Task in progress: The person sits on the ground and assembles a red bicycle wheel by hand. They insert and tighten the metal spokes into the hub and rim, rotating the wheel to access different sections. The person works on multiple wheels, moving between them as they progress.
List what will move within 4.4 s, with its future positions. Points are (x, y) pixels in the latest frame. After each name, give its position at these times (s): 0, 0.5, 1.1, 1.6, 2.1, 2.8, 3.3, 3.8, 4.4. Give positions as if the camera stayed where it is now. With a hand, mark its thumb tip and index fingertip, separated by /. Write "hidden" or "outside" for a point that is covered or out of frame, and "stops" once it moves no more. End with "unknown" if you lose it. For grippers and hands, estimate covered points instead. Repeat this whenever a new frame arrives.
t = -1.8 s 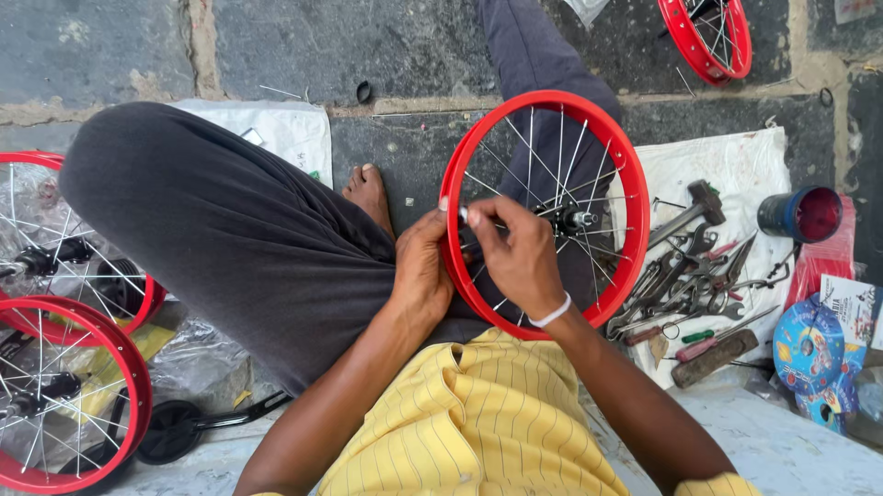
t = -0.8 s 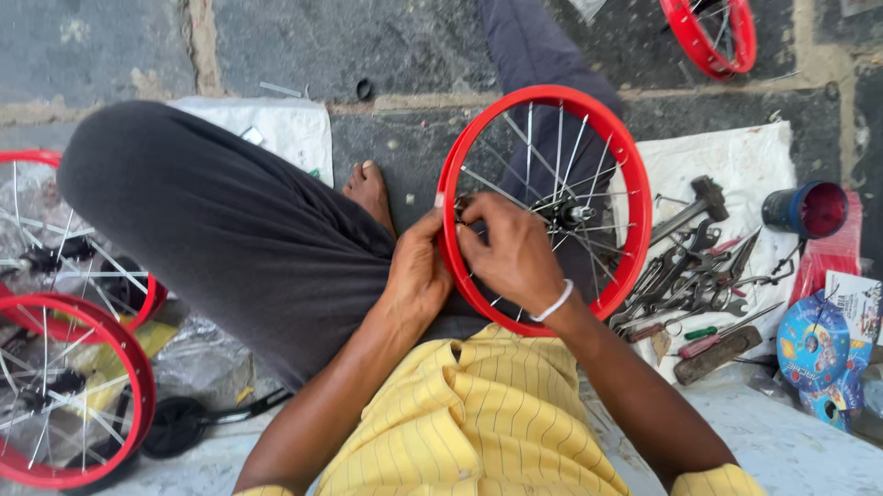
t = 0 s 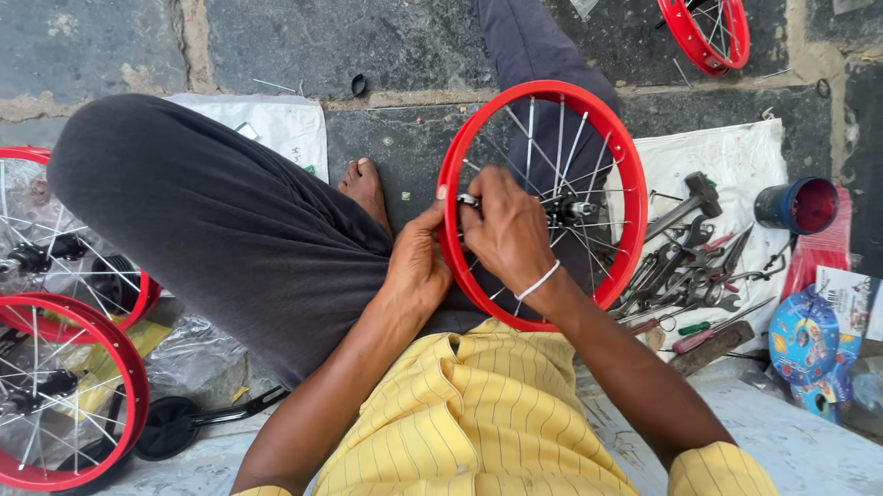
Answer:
round metal spoke wrench: (469, 200) (472, 204) (469, 204) (469, 215) stops
left hand: (443, 201)/(456, 198) (445, 205)/(457, 201) (445, 202)/(458, 201) (442, 160)/(458, 193) (434, 197)/(457, 210) (442, 203)/(460, 211) stops
right hand: (471, 209)/(484, 192) (469, 216)/(479, 193) (465, 218)/(480, 202) (468, 226)/(479, 221) (471, 224)/(474, 196) (482, 228)/(493, 192) (468, 230)/(470, 208) (479, 226)/(488, 207) (469, 229)/(479, 207)

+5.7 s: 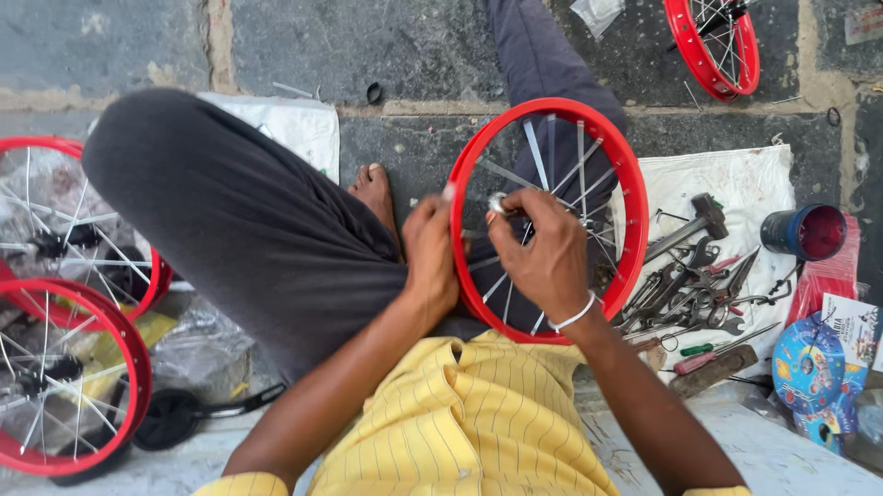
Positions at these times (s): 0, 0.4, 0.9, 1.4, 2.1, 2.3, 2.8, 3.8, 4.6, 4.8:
round metal spoke wrench: (499, 204) (470, 203) (473, 204) (476, 205) (478, 204) (475, 206) stops
right hand: (489, 214)/(499, 209) (475, 223)/(477, 185) (477, 219)/(480, 204) (477, 216)/(492, 199) (473, 217)/(487, 201) (474, 217)/(490, 204) (477, 221)/(488, 205) (479, 214)/(486, 199) (477, 224)/(478, 203) (481, 227)/(489, 197)

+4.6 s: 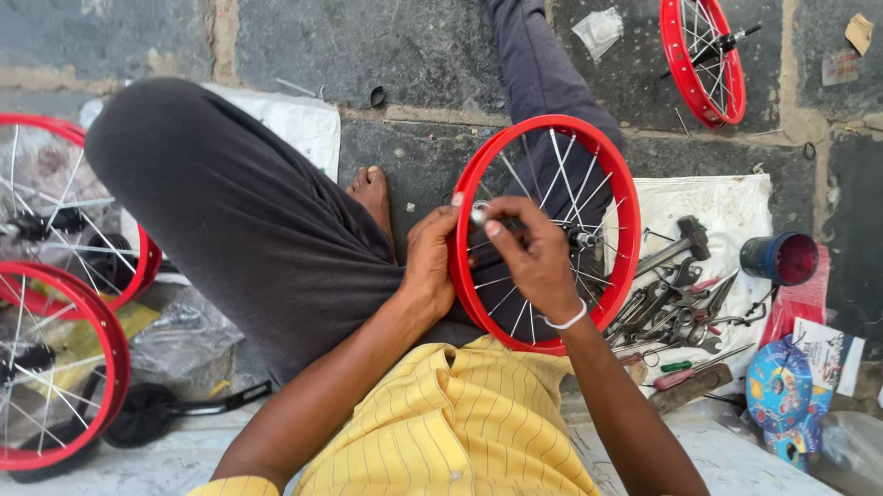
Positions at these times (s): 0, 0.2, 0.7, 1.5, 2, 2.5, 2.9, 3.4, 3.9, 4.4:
left hand: (455, 209)/(466, 217) (457, 208)/(471, 216) (457, 210)/(472, 217) (462, 212)/(475, 220) (461, 205)/(474, 218) (464, 209)/(479, 213) (465, 209)/(484, 212) (466, 205)/(481, 218) (466, 178)/(472, 207) (457, 215)/(469, 223)
right hand: (483, 229)/(485, 209) (485, 234)/(495, 205) (490, 233)/(493, 203) (484, 238)/(486, 205) (486, 233)/(502, 222) (485, 233)/(493, 217) (481, 233)/(495, 212) (491, 233)/(501, 213) (490, 234)/(497, 222) (488, 237)/(490, 223)

